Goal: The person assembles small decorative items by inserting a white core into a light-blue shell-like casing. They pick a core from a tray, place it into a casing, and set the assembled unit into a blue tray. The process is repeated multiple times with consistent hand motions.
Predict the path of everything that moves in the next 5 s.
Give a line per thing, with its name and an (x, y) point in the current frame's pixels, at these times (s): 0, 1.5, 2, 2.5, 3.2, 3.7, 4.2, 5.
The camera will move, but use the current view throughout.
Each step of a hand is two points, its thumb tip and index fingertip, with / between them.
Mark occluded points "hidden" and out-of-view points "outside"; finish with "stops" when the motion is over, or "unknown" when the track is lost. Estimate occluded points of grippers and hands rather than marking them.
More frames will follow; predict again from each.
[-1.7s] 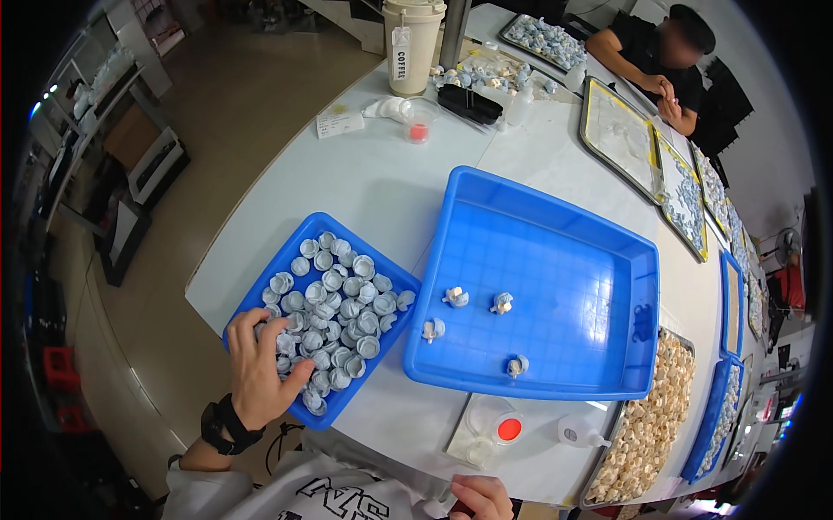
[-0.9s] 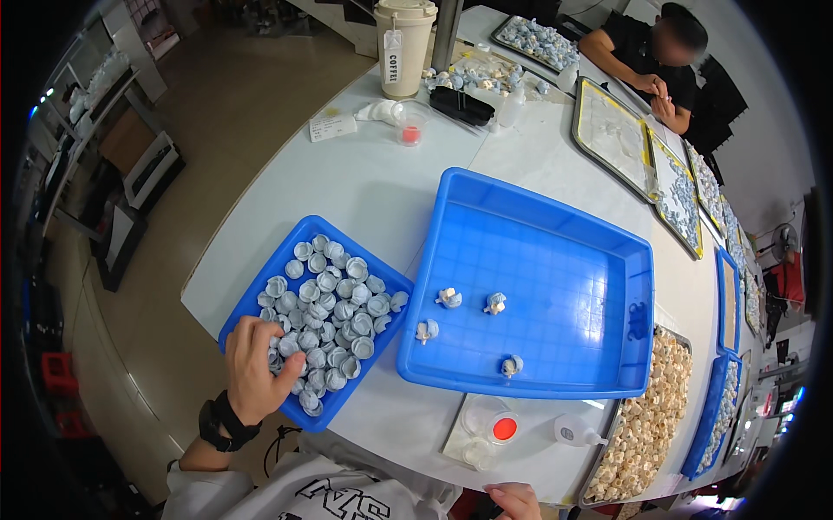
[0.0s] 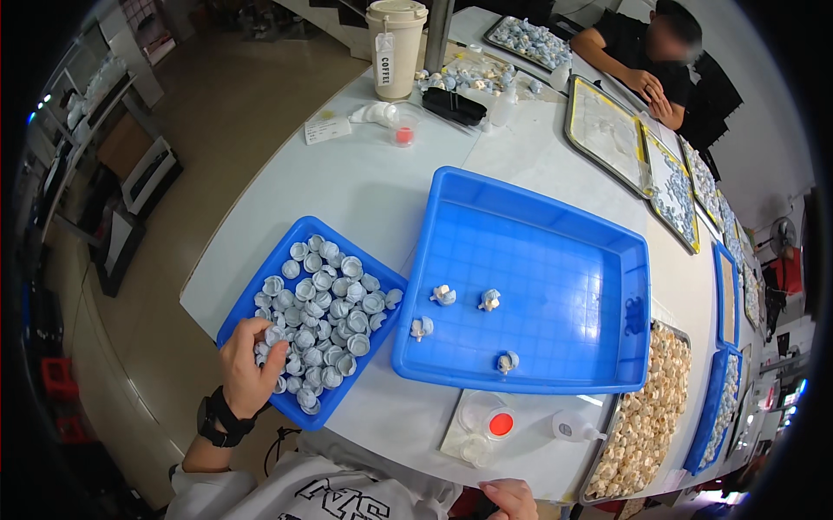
handful of light-blue casings: (265, 343) (246, 340) (251, 339) (249, 339) (252, 339) (233, 415) (388, 486) (403, 473)
small white core: hidden hidden hidden (528, 503) (483, 498) (476, 493) hidden hidden
left hand: (284, 344)/(268, 327) (260, 325)/(258, 334) (264, 322)/(259, 334) (262, 321)/(257, 331) (266, 323)/(261, 332) (220, 370)/(233, 398) (428, 453)/(422, 493) (427, 437)/(447, 457)
right hand: (500, 516)/(491, 489) (607, 469)/(617, 460) (620, 483)/(632, 473) (527, 504)/(529, 494) (472, 501)/(481, 492) (485, 496)/(483, 492) (466, 509)/(470, 502) (459, 504)/(464, 496)

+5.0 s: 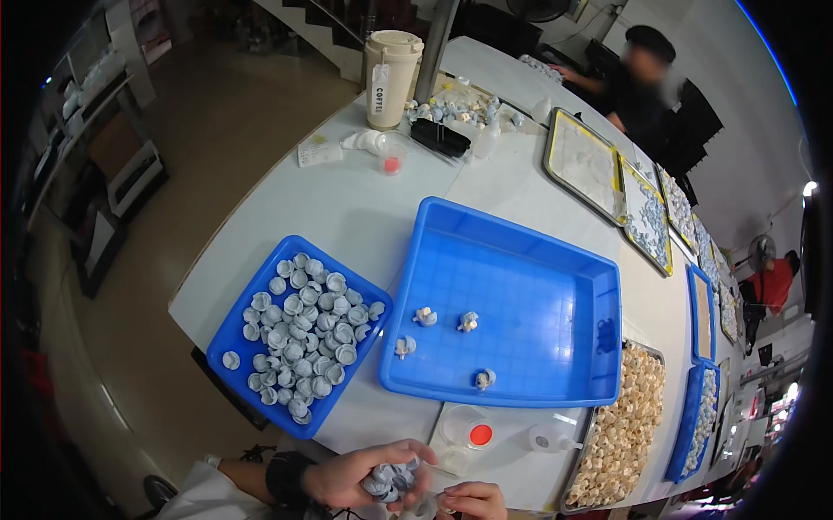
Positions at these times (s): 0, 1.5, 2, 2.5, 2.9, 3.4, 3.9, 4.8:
handful of light-blue casings: (389, 481) (396, 480) (395, 480) (392, 476) (385, 478) (391, 460) (381, 454) (365, 451)
small white core: hidden hidden hidden hidden hidden (451, 504) (473, 484) (471, 476)
light-blue shell casing: hidden hidden hidden hidden (425, 457) (416, 445) (401, 442) (387, 433)
left hand: (411, 447)/(431, 466) (420, 467)/(442, 477) (416, 461)/(446, 467) (416, 453)/(439, 464) (410, 455)/(432, 460) (403, 427)/(431, 453) (386, 422)/(412, 454) (380, 417)/(405, 444)
right hand: (445, 511)/(449, 501) (427, 511)/(427, 499) (425, 508)/(427, 494) (421, 509)/(421, 497) (423, 506)/(425, 494) (453, 509)/(465, 495) (472, 497)/(481, 478) (478, 477)/(479, 471)

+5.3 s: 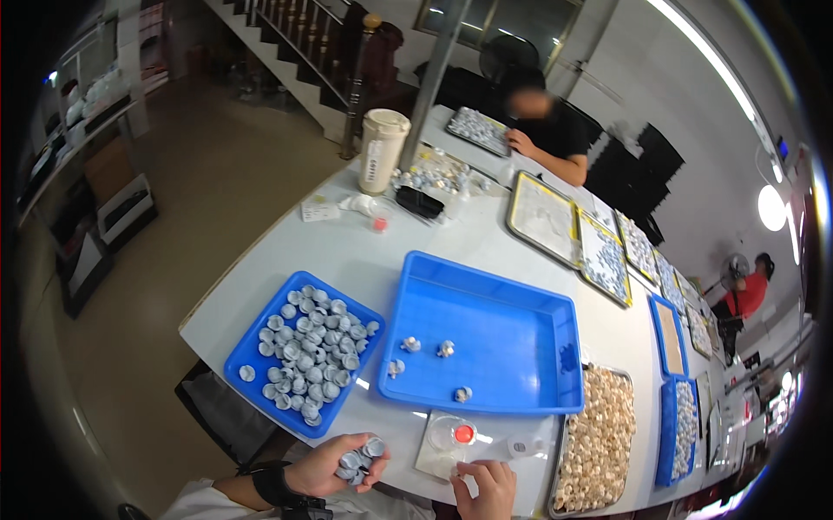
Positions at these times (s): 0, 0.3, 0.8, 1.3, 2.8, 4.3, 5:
handful of light-blue casings: (354, 464) (334, 463) (344, 462) (347, 458) (369, 451) hidden hidden
small white core: (457, 471) (453, 468) (453, 475) (457, 475) (455, 480) hidden (433, 478)
light-blue shell casing: (374, 447) (343, 445) (351, 453) (354, 451) (377, 450) hidden hidden
left hand: (360, 434)/(383, 457) (333, 429)/(361, 457) (342, 430)/(368, 459) (346, 424)/(371, 454) (377, 422)/(397, 453) (442, 456)/(445, 479) (431, 466)/(426, 488)
right hand: (463, 479)/(466, 470) (458, 475)/(462, 463) (455, 482)/(460, 467) (460, 482)/(464, 464) (456, 489)/(464, 476) (438, 472)/(452, 449) (410, 481)/(440, 449)

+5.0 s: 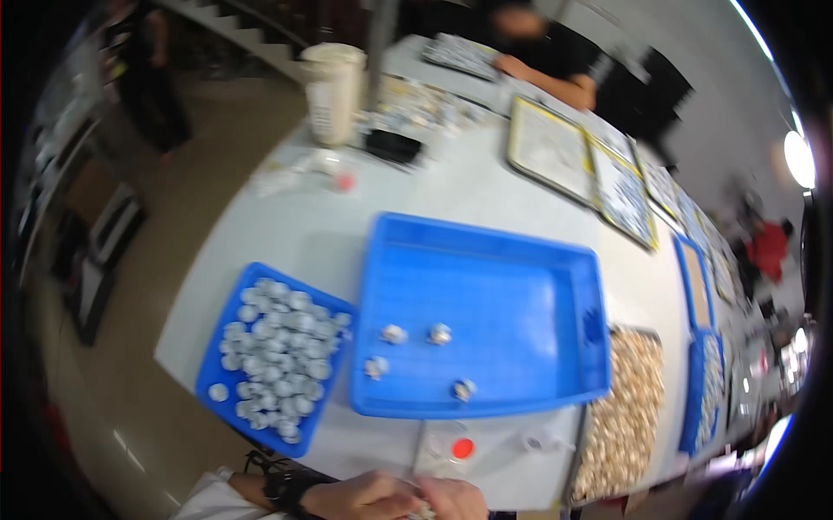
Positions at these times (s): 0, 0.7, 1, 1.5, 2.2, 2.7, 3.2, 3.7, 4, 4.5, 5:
handful of light-blue casings: hidden (361, 478) (356, 475) (351, 456) (350, 458) (353, 457) (373, 461) (366, 482) (376, 480) (383, 485) (391, 479)
small white core: (423, 512) (443, 311) stops
large blue plastic tray: (482, 320) (482, 320) (482, 320) (482, 335) (479, 346) (472, 342) stops
card with clear glue dish and red cap: (448, 450) (448, 450) (448, 450) (448, 450) (448, 450) (448, 450) (448, 450) (448, 450) (445, 457) (461, 461) (472, 460)
left hand: (418, 504)/(418, 517) (387, 505)/(369, 481) (384, 497)/(365, 477) (354, 455)/(348, 444) (355, 452)/(346, 444) (344, 434)/(350, 443) (379, 478)/(376, 454) (391, 502)/(378, 483) (398, 483)/(386, 471) (406, 499)/(391, 482) (417, 492)/(403, 477)
right hand: (397, 515)/(429, 483) (503, 439)/(534, 402) (503, 446)/(519, 406) (492, 451)/(500, 417) (477, 463)/(491, 428) (583, 470)/(595, 457) outside/(498, 519) outside/(426, 513) outside/(446, 503) outside/(467, 500) outside

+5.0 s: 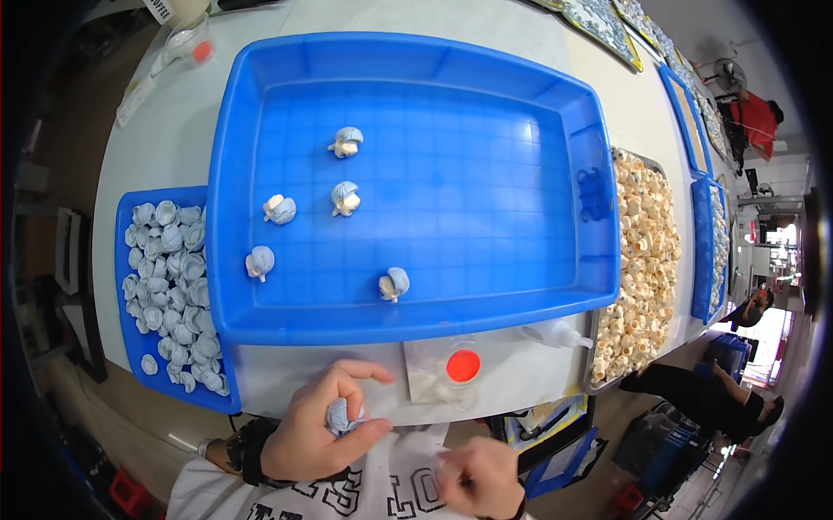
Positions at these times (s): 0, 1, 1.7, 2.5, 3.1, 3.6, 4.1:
handful of light-blue casings: (341, 417) (344, 431) (308, 407) (300, 411) (298, 409) (293, 404) (300, 403)
small white core: hidden hidden (497, 440) (471, 405) (465, 404) (470, 404) (473, 405)
left hand: (383, 425)/(353, 413) (376, 451)/(378, 427) (328, 420)/(351, 404) (322, 426)/(340, 408) (322, 421)/(344, 405) (312, 418)/(342, 407) (321, 413)/(348, 406)
right hand: (434, 470)/(438, 457) (369, 446)/(382, 446) (493, 453)/(506, 427) (461, 417)/(477, 396) (459, 413)/(472, 395) (462, 416)/(479, 396) (464, 417)/(485, 399)

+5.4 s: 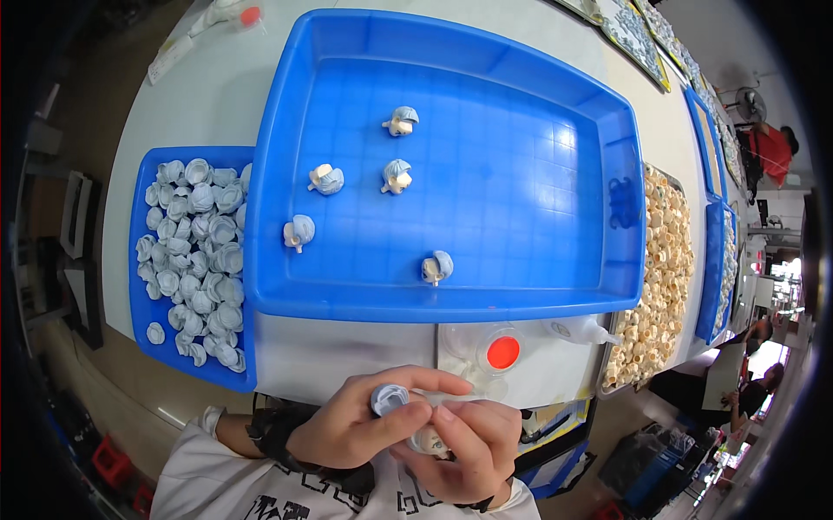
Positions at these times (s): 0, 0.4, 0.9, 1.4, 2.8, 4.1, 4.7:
handful of light-blue casings: (389, 400) (338, 390) (317, 403) (358, 418) (381, 425) (362, 434) (347, 404)
small white core: (435, 442) (440, 464) (352, 71) stops
small white core: hidden hidden hidden hidden (594, 354) (399, 441) (511, 414)
light-blue shell casing: (419, 438) (424, 469) (344, 68) stops
left hand: (425, 407)/(452, 382) (368, 403)/(393, 386) (334, 429)/(360, 406) (358, 424)/(378, 419) (386, 432)/(408, 423) (383, 470)/(388, 437) (343, 421)/(387, 404)
right hand: (393, 440)/(432, 417) (386, 475)/(427, 434) (596, 448)/(612, 429) (626, 343)/(640, 330) (600, 384)/(614, 357) (409, 459)/(409, 448) (506, 426)/(525, 413)

